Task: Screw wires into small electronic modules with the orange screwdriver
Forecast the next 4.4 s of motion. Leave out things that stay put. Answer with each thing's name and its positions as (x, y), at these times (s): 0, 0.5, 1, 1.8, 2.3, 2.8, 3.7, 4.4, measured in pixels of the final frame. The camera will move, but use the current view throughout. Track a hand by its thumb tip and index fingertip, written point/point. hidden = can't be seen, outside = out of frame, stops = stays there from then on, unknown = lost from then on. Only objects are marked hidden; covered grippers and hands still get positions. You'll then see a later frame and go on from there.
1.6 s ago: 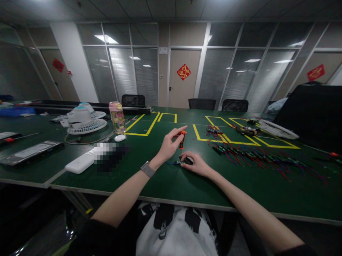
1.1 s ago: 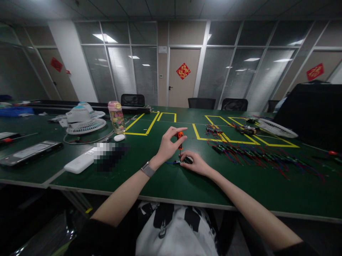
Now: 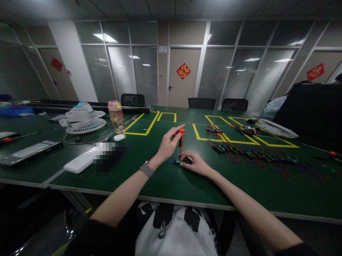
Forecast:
left hand: (181, 134)/(185, 125) (184, 135)/(187, 127) (181, 133)/(187, 126) (183, 135)/(188, 126) (185, 136)/(186, 129) (185, 137)/(186, 129) (184, 136)/(187, 128) (163, 144)/(163, 131)
right hand: (181, 164)/(181, 162) (181, 164)/(181, 162) (181, 164)/(181, 162) (181, 164)/(181, 163) (181, 164)/(181, 162) (181, 164)/(181, 162) (180, 161)/(180, 155) (183, 146)/(182, 146)

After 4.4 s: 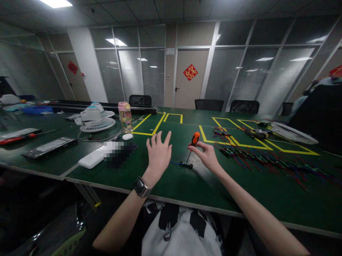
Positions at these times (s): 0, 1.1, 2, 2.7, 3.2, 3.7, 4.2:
left hand: (170, 144)/(170, 131) (159, 145)/(158, 131) (193, 136)/(199, 132) (191, 135)/(200, 130) (196, 137)/(199, 131) (144, 146)/(141, 135) (140, 148)/(138, 140)
right hand: (190, 147)/(188, 147) (189, 148)/(188, 148) (186, 156)/(187, 152) (187, 166)/(187, 164) (188, 152)/(188, 154) stops

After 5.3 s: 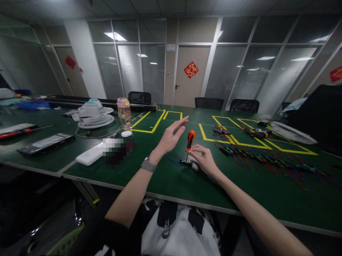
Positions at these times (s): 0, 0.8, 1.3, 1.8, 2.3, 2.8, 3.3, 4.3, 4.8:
left hand: (184, 127)/(189, 117) (198, 134)/(206, 132) (197, 132)/(202, 129) (197, 135)/(199, 129) (195, 132)/(198, 129) (193, 131)/(201, 128) stops
right hand: (187, 151)/(186, 153) (187, 164)/(187, 163) stops

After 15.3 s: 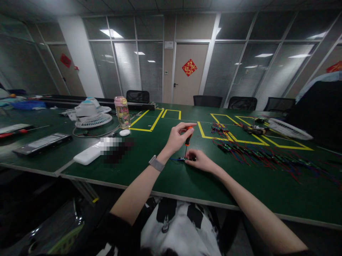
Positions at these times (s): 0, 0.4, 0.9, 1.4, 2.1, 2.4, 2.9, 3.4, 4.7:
left hand: (193, 129)/(197, 125) (193, 129)/(196, 126) (193, 129)/(197, 126) (187, 125)/(193, 124) (193, 129)/(197, 125) (195, 130)/(198, 125) (193, 130)/(199, 124) stops

